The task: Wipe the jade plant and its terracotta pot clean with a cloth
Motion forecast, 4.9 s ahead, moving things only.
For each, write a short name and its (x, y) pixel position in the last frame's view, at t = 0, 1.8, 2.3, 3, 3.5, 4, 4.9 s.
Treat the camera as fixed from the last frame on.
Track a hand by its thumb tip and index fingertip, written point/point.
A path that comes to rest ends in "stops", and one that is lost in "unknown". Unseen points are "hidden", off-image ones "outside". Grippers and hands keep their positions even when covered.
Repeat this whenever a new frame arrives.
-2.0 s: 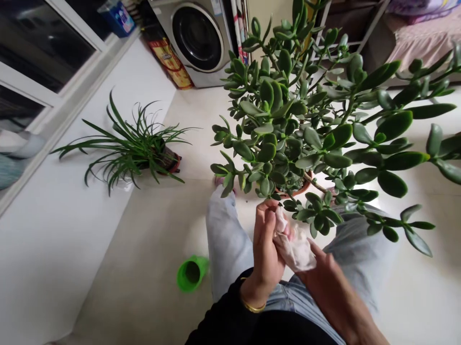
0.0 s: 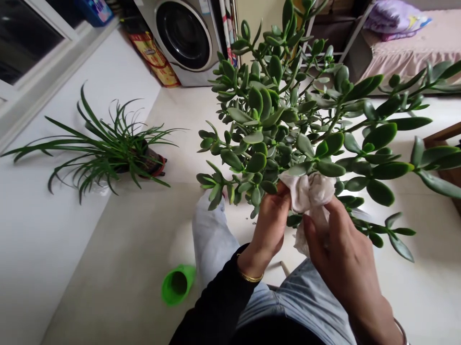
white cloth: (308, 196) (296, 178) (296, 201) (330, 256) (267, 274) (266, 253) (314, 243)
left hand: (298, 186)/(304, 193) (290, 189)/(297, 180) unknown
right hand: (309, 220)/(310, 194) (294, 210)/(280, 189) (311, 240)/(297, 235) (331, 269)/(337, 267) (290, 290)/(290, 289) (284, 275)/(291, 255) (335, 257)/(330, 250)

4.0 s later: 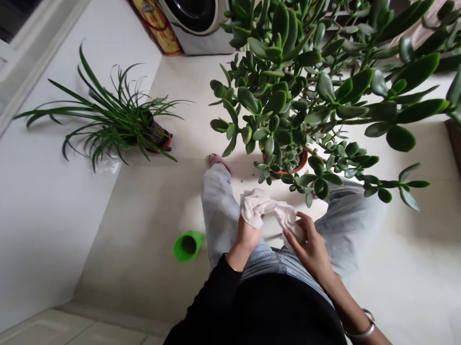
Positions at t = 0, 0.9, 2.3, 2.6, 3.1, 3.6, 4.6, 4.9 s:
white cloth: (270, 212) (315, 209) (311, 199) (308, 203) stops
right hand: (286, 230)/(293, 216) (334, 220)/(330, 215) (317, 193)/(320, 187) (316, 192)/(319, 193) (318, 195)/(316, 197) (316, 195)/(318, 197) (320, 197)/(316, 195) (316, 195)/(318, 197)

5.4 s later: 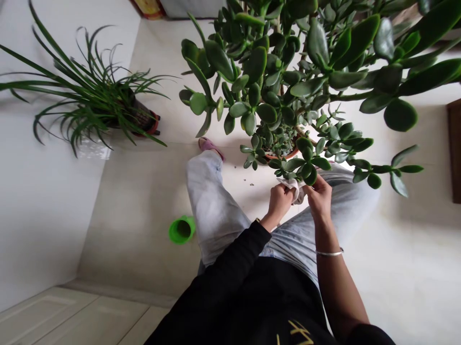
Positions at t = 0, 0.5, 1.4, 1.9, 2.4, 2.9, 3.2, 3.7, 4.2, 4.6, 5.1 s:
white cloth: (295, 190) (294, 190) (296, 191) (299, 195) (299, 209) (294, 182) (298, 182) (296, 181) (295, 180) (297, 182) (298, 185)
left hand: (294, 188)/(293, 195) (294, 190)/(295, 190) (291, 194)/(291, 193) (290, 199)/(290, 201) (284, 211)/(278, 200) (295, 187)/(296, 172) (293, 182)/(299, 174) (288, 182)/(295, 174) (290, 183)/(299, 173) (290, 185)/(301, 175) (287, 182)/(297, 176)
right hand: (301, 180)/(302, 178) (302, 179)/(306, 178) (307, 180)/(315, 183) (316, 182)/(317, 181) (327, 203)/(337, 201) (308, 171)/(313, 159) (303, 173)/(303, 166) (314, 171)/(307, 165) (304, 172)/(305, 163) (311, 171)/(308, 165) (311, 168)/(325, 165)

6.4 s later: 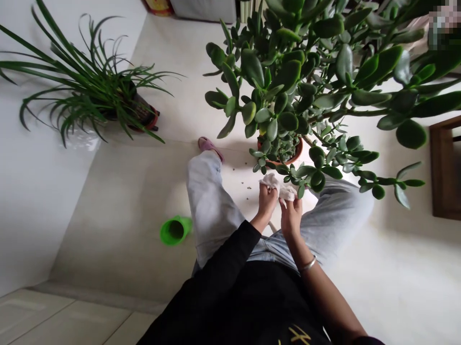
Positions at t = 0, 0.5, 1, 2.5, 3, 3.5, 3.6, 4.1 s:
white cloth: (279, 187) (285, 180) (288, 178) (273, 185) (282, 178) (283, 173) stops
left hand: (275, 187)/(274, 179) (282, 183)/(282, 176) (289, 181)/(285, 180) (269, 182)/(268, 182) (284, 175)/(280, 169) unknown
right hand: (288, 194)/(291, 191) (295, 186)/(298, 183) (296, 182)/(300, 184) (284, 189)/(290, 185) (288, 180)/(289, 175) (287, 176)/(286, 175) stops

